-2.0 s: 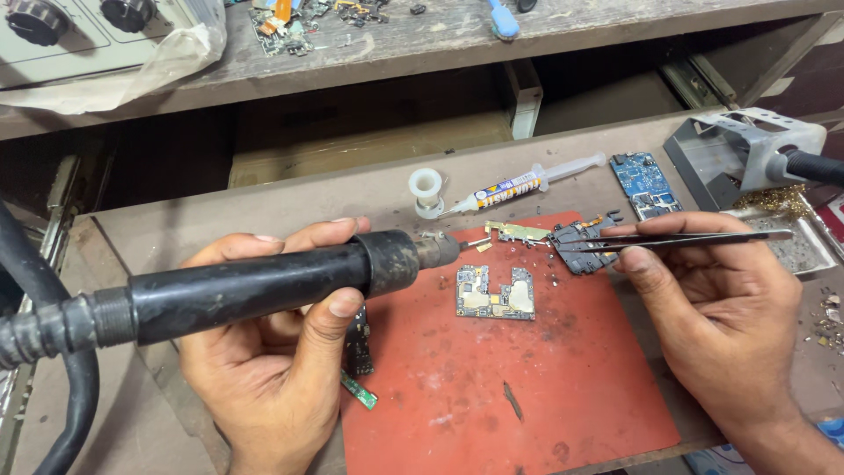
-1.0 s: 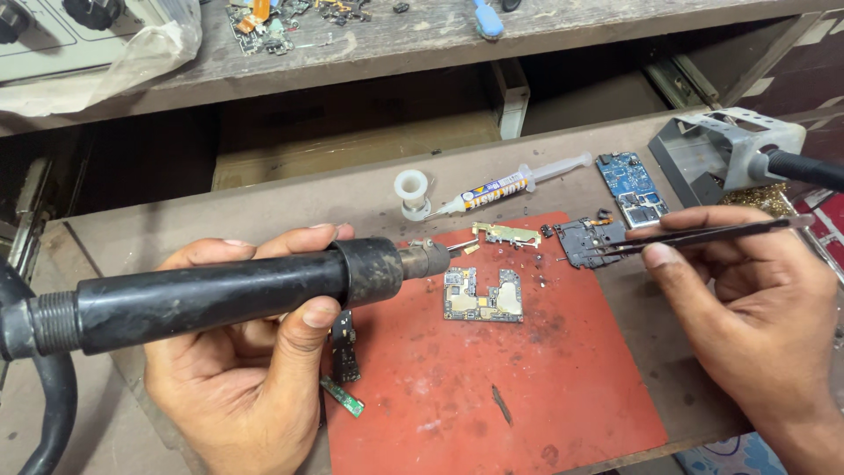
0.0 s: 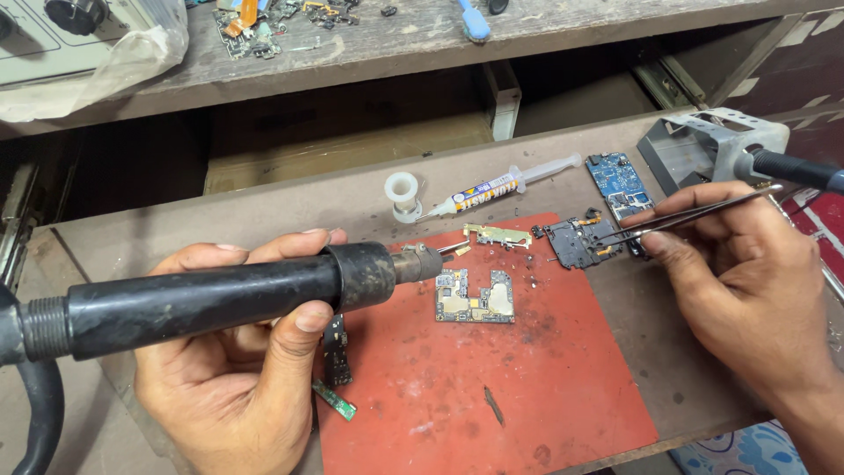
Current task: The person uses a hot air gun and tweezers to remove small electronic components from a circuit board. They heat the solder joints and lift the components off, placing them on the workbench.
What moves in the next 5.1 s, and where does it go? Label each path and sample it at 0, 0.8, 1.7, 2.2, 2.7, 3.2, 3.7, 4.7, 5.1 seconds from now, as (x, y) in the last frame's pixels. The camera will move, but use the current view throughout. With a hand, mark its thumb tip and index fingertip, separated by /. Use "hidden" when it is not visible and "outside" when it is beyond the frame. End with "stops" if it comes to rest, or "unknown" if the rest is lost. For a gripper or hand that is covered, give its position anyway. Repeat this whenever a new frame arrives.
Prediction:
black hot air gun: (222, 297) (229, 296) (219, 300) (217, 294) (214, 296) (188, 294) (200, 296) stops
black tweezers: (686, 215) (736, 207) (645, 268) (554, 258) (552, 257) (576, 285) (598, 200) (614, 199) (600, 208)
U-shaped phone circuit board: (475, 302) (475, 302) (475, 302) (475, 302) (473, 302) (490, 330) stops
dark plastic phone frame piece: (583, 241) (622, 222) (648, 260) (668, 287) stops
left hand: (319, 299)/(236, 254) (327, 303)/(247, 258) (320, 298)/(238, 256) (318, 299)/(239, 260) (316, 299)/(235, 260) (299, 292)/(213, 257) (302, 295)/(216, 257) (306, 293)/(224, 255) (307, 293)/(226, 257)
right hand: (658, 237)/(665, 207) (697, 215)/(714, 193) (611, 295)/(620, 253) (537, 283)/(541, 257) (537, 280)/(537, 254) (557, 308)/(554, 285) (573, 222)/(573, 198) (583, 222)/(592, 194) (576, 230)/(580, 211)

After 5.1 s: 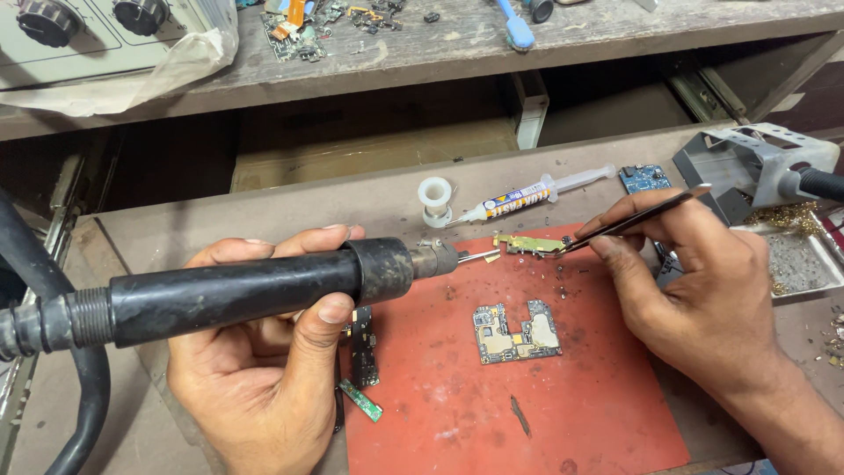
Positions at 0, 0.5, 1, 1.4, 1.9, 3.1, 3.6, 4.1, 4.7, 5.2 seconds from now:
black hot air gun: (247, 289) (247, 290) (236, 288) (237, 289) (246, 288) (220, 286) (218, 286) (217, 287) (244, 286) (254, 286)
black tweezers: (633, 218) (719, 195) (720, 207) (726, 207) (648, 219) (541, 220) (595, 201) (523, 220) (626, 208) (602, 290)
narrow yellow-green circuit board strip: (530, 244) (594, 213) (596, 229) stops
silver metal tweezers: (466, 259) (466, 259) (466, 259) (466, 259) (466, 259) (436, 269) (482, 250) (426, 274) (441, 285) (441, 285)
left hand: (342, 291)/(266, 253) (342, 293)/(266, 255) (334, 289)/(253, 250) (335, 290)/(256, 254) (340, 289)/(263, 250) (320, 281)/(239, 251) (318, 282)/(238, 251) (316, 282)/(235, 251) (337, 291)/(259, 250) (344, 292)/(273, 247)
right hand: (606, 240)/(612, 220) (671, 215)/(690, 190) (674, 227)/(694, 204) (677, 227)/(700, 198) (617, 249)/(622, 211) (521, 244)/(519, 223) (568, 225)/(570, 196) (503, 246)/(502, 227) (600, 237)/(599, 200) (580, 317)/(575, 302)

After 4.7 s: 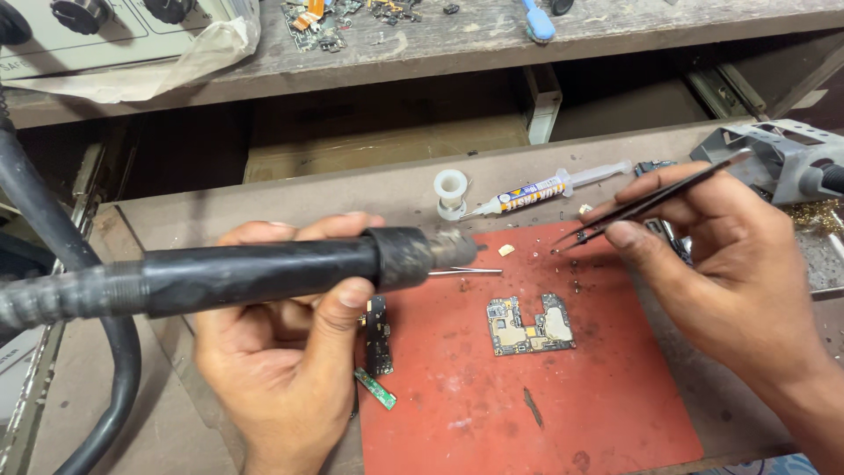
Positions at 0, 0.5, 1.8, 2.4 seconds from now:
black tweezers: (649, 202) (622, 283) (738, 207) (764, 206)
U-shaped phone circuit board: (530, 331) (530, 331) (681, 227) (686, 243)
right hand: (620, 230)/(621, 193) (599, 310)/(594, 295) (738, 213)/(705, 214) (754, 223)/(739, 209)

